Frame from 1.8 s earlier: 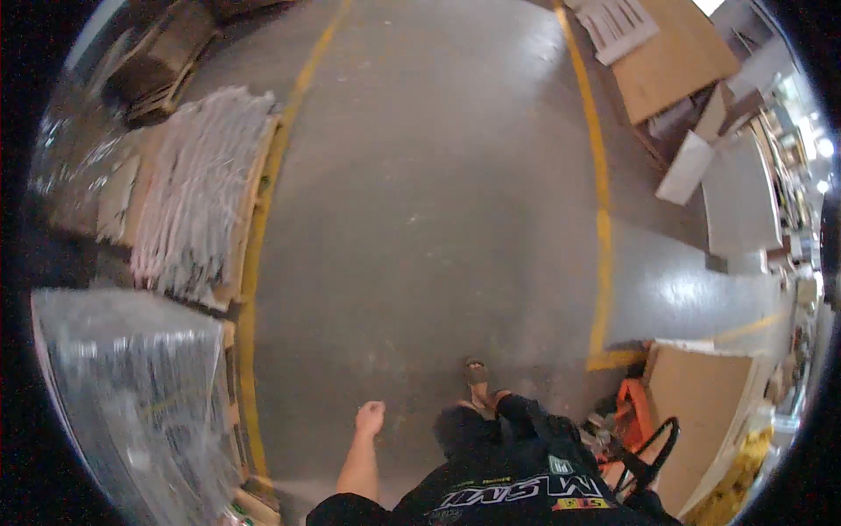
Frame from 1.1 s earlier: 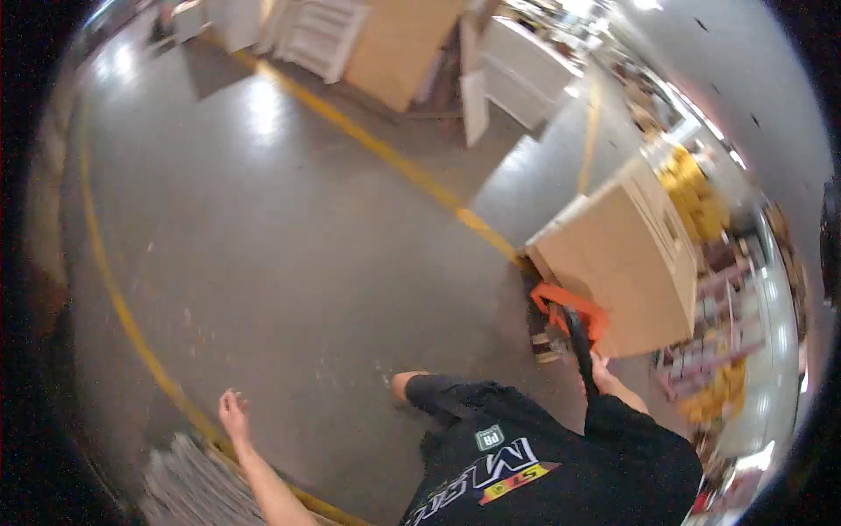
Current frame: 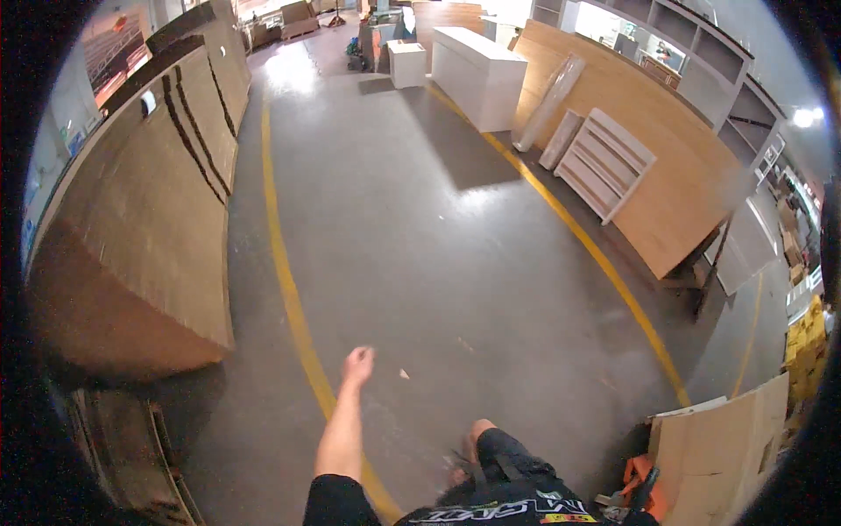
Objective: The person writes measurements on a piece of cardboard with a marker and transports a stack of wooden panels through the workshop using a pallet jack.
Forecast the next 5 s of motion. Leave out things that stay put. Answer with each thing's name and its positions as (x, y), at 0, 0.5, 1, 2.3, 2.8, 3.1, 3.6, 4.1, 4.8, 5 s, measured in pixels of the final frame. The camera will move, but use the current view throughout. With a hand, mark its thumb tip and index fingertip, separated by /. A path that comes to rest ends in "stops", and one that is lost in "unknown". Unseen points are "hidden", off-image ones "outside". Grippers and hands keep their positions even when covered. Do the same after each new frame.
orange pallet jack with black handle: (637, 480) (572, 302) (457, 147) (356, 62) (356, 57) (349, 56) (325, 32) (312, 33) (302, 31) (299, 28)
stack of wooden panels on a pallet: (720, 454) (666, 265) (494, 108) (370, 37) (363, 37) (354, 36) (329, 16) (316, 19) (305, 18) (302, 17)
left hand: (375, 352)/(373, 350) (320, 308)/(317, 314) (310, 177)/(308, 181) (325, 79)/(326, 82) (308, 90)/(306, 93) (323, 73)/(322, 76) (330, 30)/(333, 29) (310, 40)/(309, 42) (303, 36)/(304, 37) (302, 33)/(303, 34)
right hand: (647, 458)/(633, 474) (521, 274)/(524, 298) (424, 156)/(436, 171) (359, 60)/(358, 69) (359, 54)/(355, 63) (343, 55)/(339, 63) (318, 38)/(312, 45) (301, 38)/(295, 45) (296, 35)/(292, 40) (294, 31)/(290, 35)

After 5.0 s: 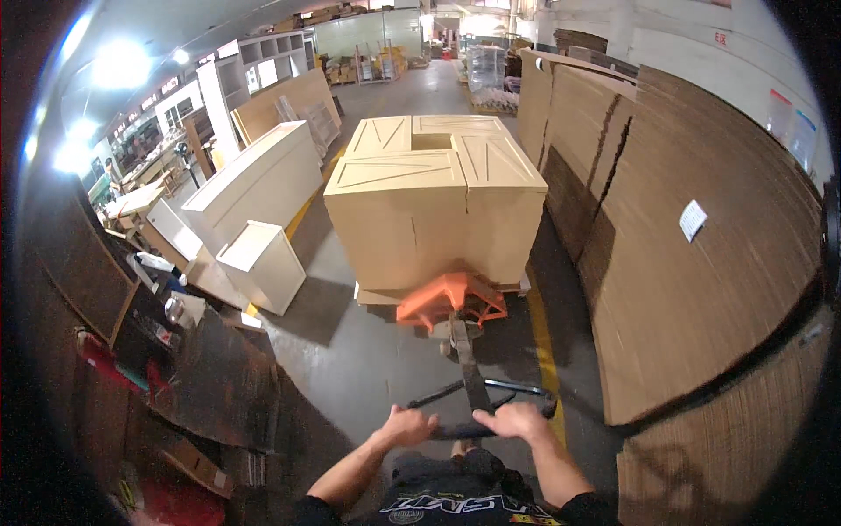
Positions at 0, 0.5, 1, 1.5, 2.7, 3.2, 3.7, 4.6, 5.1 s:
orange pallet jack with black handle: (452, 305) (458, 483) outside hidden hidden hidden hidden hidden hidden
stack of wooden panels on a pallet: (436, 201) (436, 372) outside hidden hidden hidden hidden hidden hidden
left hand: (429, 422)/(428, 419) outside unknown
right hand: (478, 411)/(505, 421) outside unknown

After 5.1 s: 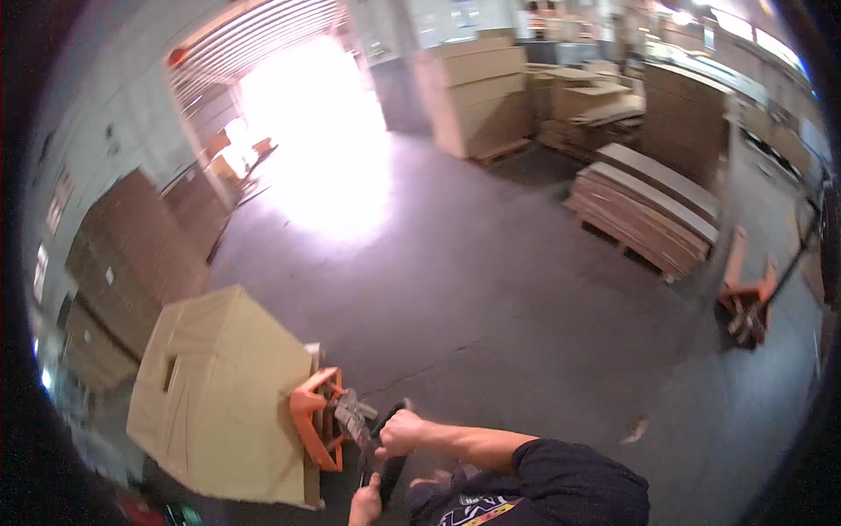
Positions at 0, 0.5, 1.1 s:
orange pallet jack with black handle: (323, 416) outside hidden
stack of wooden panels on a pallet: (221, 397) (178, 482) hidden
left hand: (377, 473)/(381, 481) outside unknown
right hand: (380, 452)/(402, 440) outside unknown

